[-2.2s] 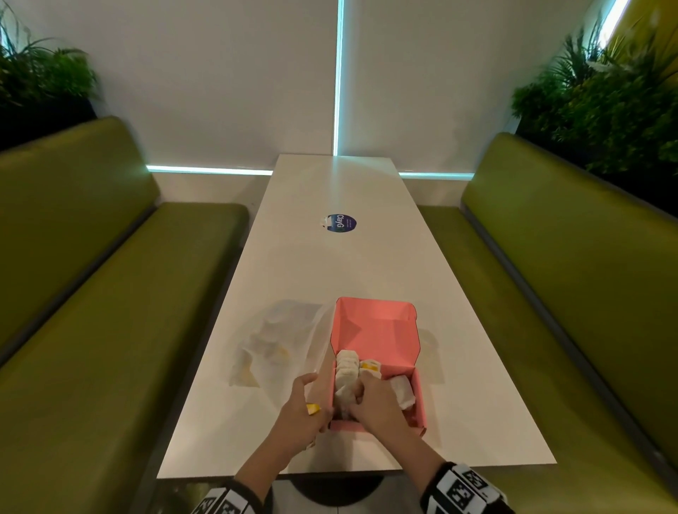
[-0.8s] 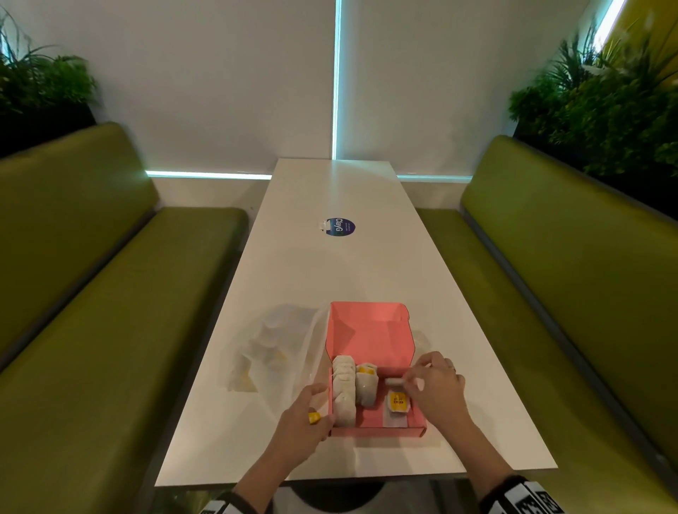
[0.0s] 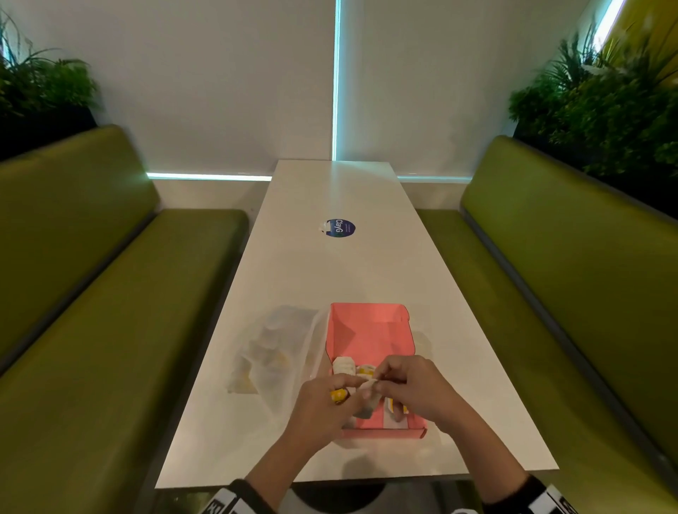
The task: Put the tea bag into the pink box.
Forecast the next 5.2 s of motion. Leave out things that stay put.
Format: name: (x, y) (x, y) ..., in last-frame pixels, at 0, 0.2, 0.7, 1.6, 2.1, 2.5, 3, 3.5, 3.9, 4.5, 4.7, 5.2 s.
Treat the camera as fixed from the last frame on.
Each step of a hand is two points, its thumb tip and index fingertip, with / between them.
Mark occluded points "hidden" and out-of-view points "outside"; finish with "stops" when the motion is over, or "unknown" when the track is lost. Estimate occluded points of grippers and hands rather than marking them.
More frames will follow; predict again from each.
white tea bag: (368, 394) (366, 386) (349, 371) (356, 383) (364, 402) (359, 407) (352, 380) (355, 383) (352, 404) (358, 412) (363, 410) (359, 416)
tea bag with crumpled yellow tag: (339, 395) (334, 392) (319, 380) (330, 400) (349, 419) (337, 410) (327, 389) (323, 389) (319, 412) (325, 403) (334, 405) (338, 403)
left hand: (371, 389)/(371, 383) (361, 382)/(360, 396) (344, 364)/(343, 381) (352, 390)/(362, 397) (366, 416)/(368, 402) (371, 410)/(373, 388) (357, 384)/(358, 387) (350, 380)/(349, 358) (336, 417)/(327, 384) (341, 392)/(343, 386) (350, 399)/(347, 384) (336, 404)/(339, 381)
right hand: (376, 385)/(375, 386) (365, 401)/(363, 364) (349, 418)/(339, 435) (368, 370)/(360, 395) (360, 379)/(375, 398) (373, 398)/(383, 416) (352, 404)/(353, 390) (351, 399)/(348, 394) (352, 419)/(354, 415) (361, 410)/(362, 416) (357, 414)/(363, 418) (358, 423)/(353, 424)

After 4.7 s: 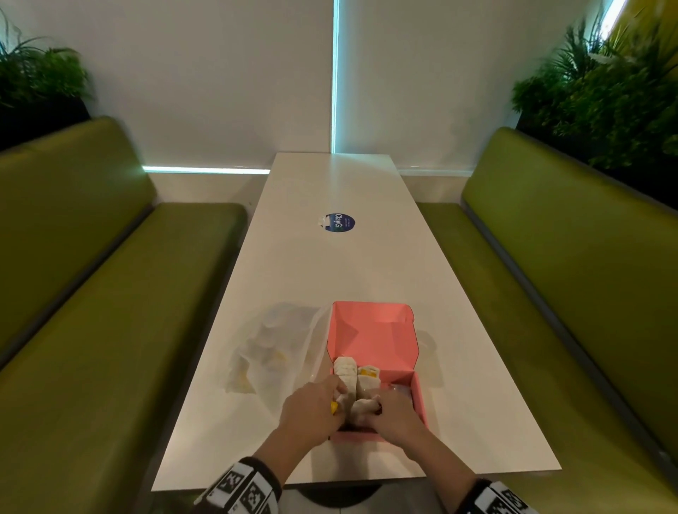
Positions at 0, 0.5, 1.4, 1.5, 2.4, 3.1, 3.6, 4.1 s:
white tea bag: (363, 410) (359, 416) (345, 407) (345, 409) stops
tea bag with yellow tag: (402, 391) (402, 391) (402, 391) (402, 391) (397, 402) (376, 395) (368, 394) (367, 398)
tea bag with crumpled yellow tag: (334, 406) (338, 403) (321, 404) (320, 409) (320, 415) stops
left hand: (350, 400)/(347, 384) (336, 404)/(338, 381) (349, 400)/(326, 389) (347, 411)/(326, 391) (348, 422)/(328, 390) stops
right hand: (357, 414)/(363, 418) (358, 424)/(352, 425) (344, 408)/(354, 385) (342, 404)/(357, 380) (395, 402)/(395, 387) (385, 396)/(383, 399) (373, 380)/(370, 381) (367, 402)/(370, 411)

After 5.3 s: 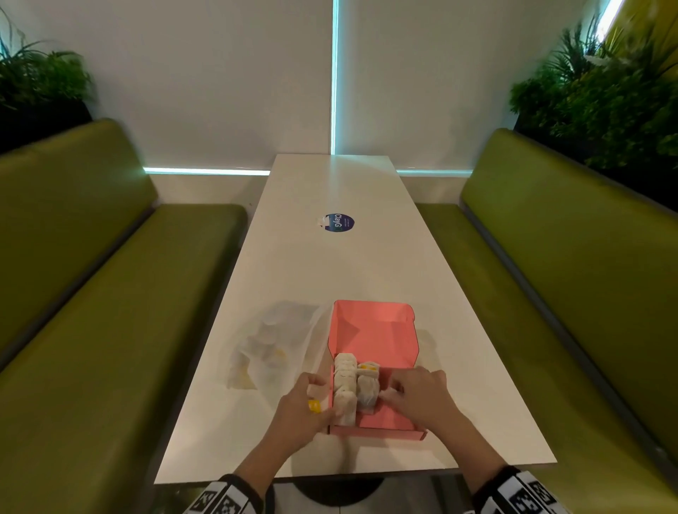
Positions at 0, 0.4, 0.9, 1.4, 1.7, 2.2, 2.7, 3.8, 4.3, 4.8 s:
white tea bag: (389, 395) (373, 392) (371, 393) (371, 402) (369, 416) (358, 424) (353, 425) (349, 407) (348, 407) (351, 413)
tea bag with crumpled yellow tag: (315, 406) (340, 394) (321, 387) (333, 398) (335, 400) (334, 402) (333, 402) (322, 409) stops
left hand: (342, 405)/(326, 380) (366, 390)/(363, 399) (345, 375)/(346, 365) (355, 423)/(333, 371) (347, 414)/(333, 369) (345, 407)/(336, 368) (348, 400)/(337, 369) (354, 421)/(331, 383) (355, 420)/(332, 377) (353, 422)/(334, 368)
right hand: (389, 385)/(393, 395) (371, 370)/(366, 369) (374, 372)/(376, 372) (382, 395)/(387, 403) (370, 414)/(386, 420) (352, 431)/(349, 422) (351, 434)/(347, 423) (349, 399)/(362, 391) (351, 405)/(342, 406) (368, 398)/(372, 388)

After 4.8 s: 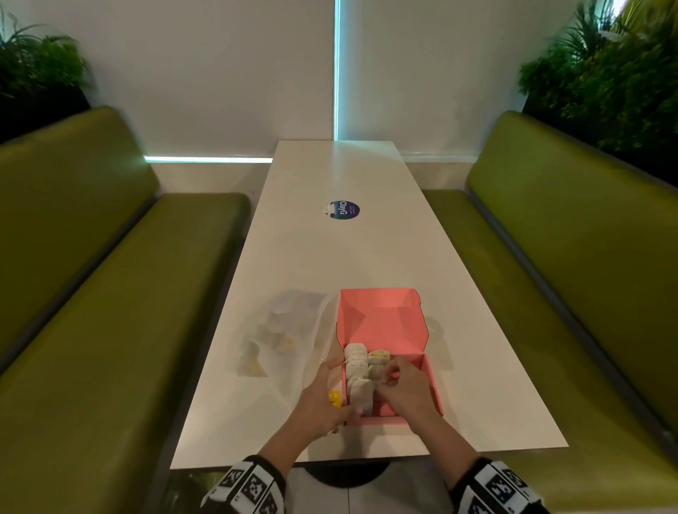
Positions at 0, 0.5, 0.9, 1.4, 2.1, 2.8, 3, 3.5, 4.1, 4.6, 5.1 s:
tea bag with crumpled yellow tag: (335, 397) (337, 373) (367, 375) (392, 360) (416, 337) (412, 353) (393, 375) (393, 364) (389, 357) (395, 356) (401, 351)
tea bag with yellow tag: hidden (336, 417) (357, 402) (361, 402) hidden hidden hidden hidden hidden hidden hidden
left hand: (365, 408)/(345, 356) (361, 361)/(350, 352) (342, 329)/(380, 343) (392, 359)/(385, 361) (360, 352)/(359, 345) (392, 357)/(396, 333) (403, 373)/(407, 358) (393, 356)/(390, 361) (386, 348)/(386, 351) (386, 355)/(389, 348) (389, 362)/(388, 370)
right hand: (378, 384)/(383, 375) (381, 391)/(384, 379) (369, 373)/(372, 370) (398, 340)/(399, 340) (420, 338)/(418, 330) (406, 352)/(406, 346) (392, 371)/(395, 362) (391, 351)/(393, 350) (387, 360)/(392, 356) (395, 354)/(398, 352) (400, 345)/(405, 341)

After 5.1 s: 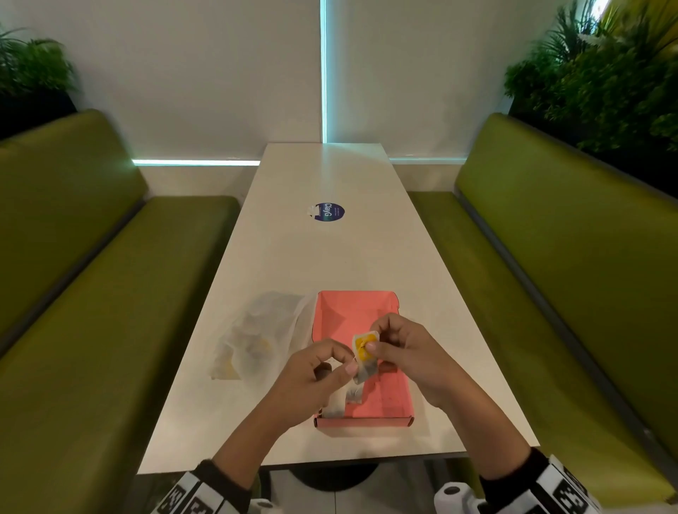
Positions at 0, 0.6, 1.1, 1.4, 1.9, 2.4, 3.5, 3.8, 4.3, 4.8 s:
tea bag with crumpled yellow tag: (366, 352) (368, 344) (370, 335) (364, 338) (369, 330) (352, 347) (352, 390) (353, 390) (353, 389) (352, 396)
left hand: (352, 362)/(351, 371) (351, 354)/(350, 330) (354, 370)/(359, 370) (362, 378)/(376, 355) (351, 378)/(363, 348) (358, 358)/(358, 353) (327, 398)/(313, 371) (335, 385)/(310, 378) (327, 380)/(307, 385) (329, 355)/(318, 313)
right hand: (366, 346)/(370, 342) (368, 328)/(372, 333) (371, 328)/(375, 329) (368, 332)/(371, 330) (375, 322)/(379, 322) (358, 339)/(366, 333) (355, 392)/(365, 383) (355, 399)/(366, 396) (346, 399)/(361, 377) (329, 363)/(335, 360)

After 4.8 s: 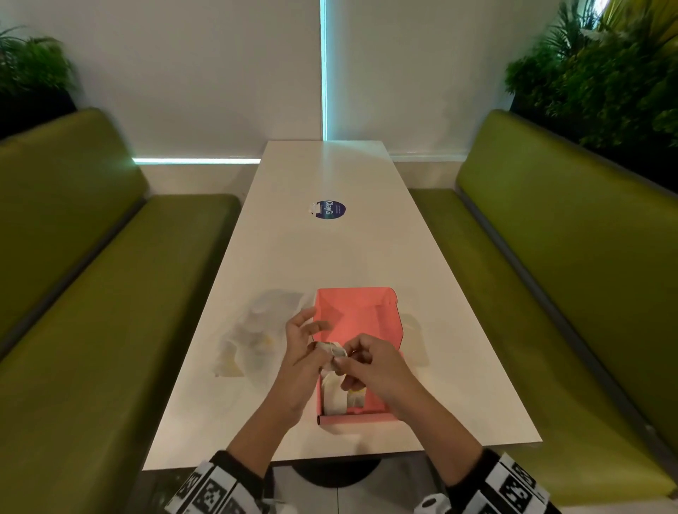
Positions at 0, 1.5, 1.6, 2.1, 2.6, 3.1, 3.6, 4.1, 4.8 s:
tea bag with yellow tag: (333, 355) (347, 372) (348, 369) (352, 355) (361, 345) (367, 336) (363, 339) (365, 329) (363, 326)
left hand: (332, 352)/(321, 310) (345, 354)/(355, 360) (339, 347)/(354, 353) (340, 347)/(352, 351) (340, 352)/(348, 362) (348, 348)/(346, 338) (348, 361)/(353, 365) (329, 347)/(335, 350) (350, 359)/(346, 331)
right hand: (333, 359)/(338, 356) (345, 360)/(348, 359) (346, 347)/(351, 349) (345, 357)/(354, 349) (359, 346)/(362, 343) (365, 338)/(366, 336) (362, 340)/(364, 340) (366, 329)/(366, 329) (361, 326)/(371, 326)

